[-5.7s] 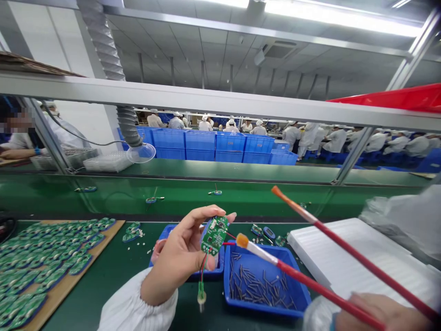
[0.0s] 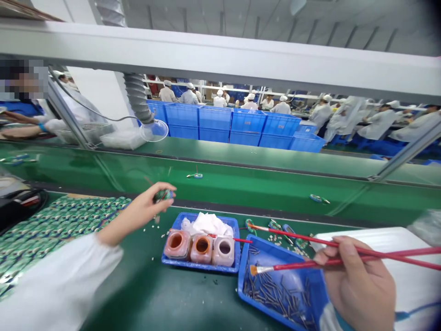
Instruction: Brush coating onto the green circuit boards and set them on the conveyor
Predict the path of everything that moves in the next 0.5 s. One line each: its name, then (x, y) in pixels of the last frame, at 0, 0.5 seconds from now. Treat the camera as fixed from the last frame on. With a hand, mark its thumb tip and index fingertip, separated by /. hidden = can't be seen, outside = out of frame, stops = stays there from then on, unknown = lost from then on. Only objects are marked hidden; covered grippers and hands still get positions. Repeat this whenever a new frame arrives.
green circuit board in blue shell: (164, 195) (205, 176)
left hand: (172, 201)/(175, 193) (207, 175)/(207, 172)

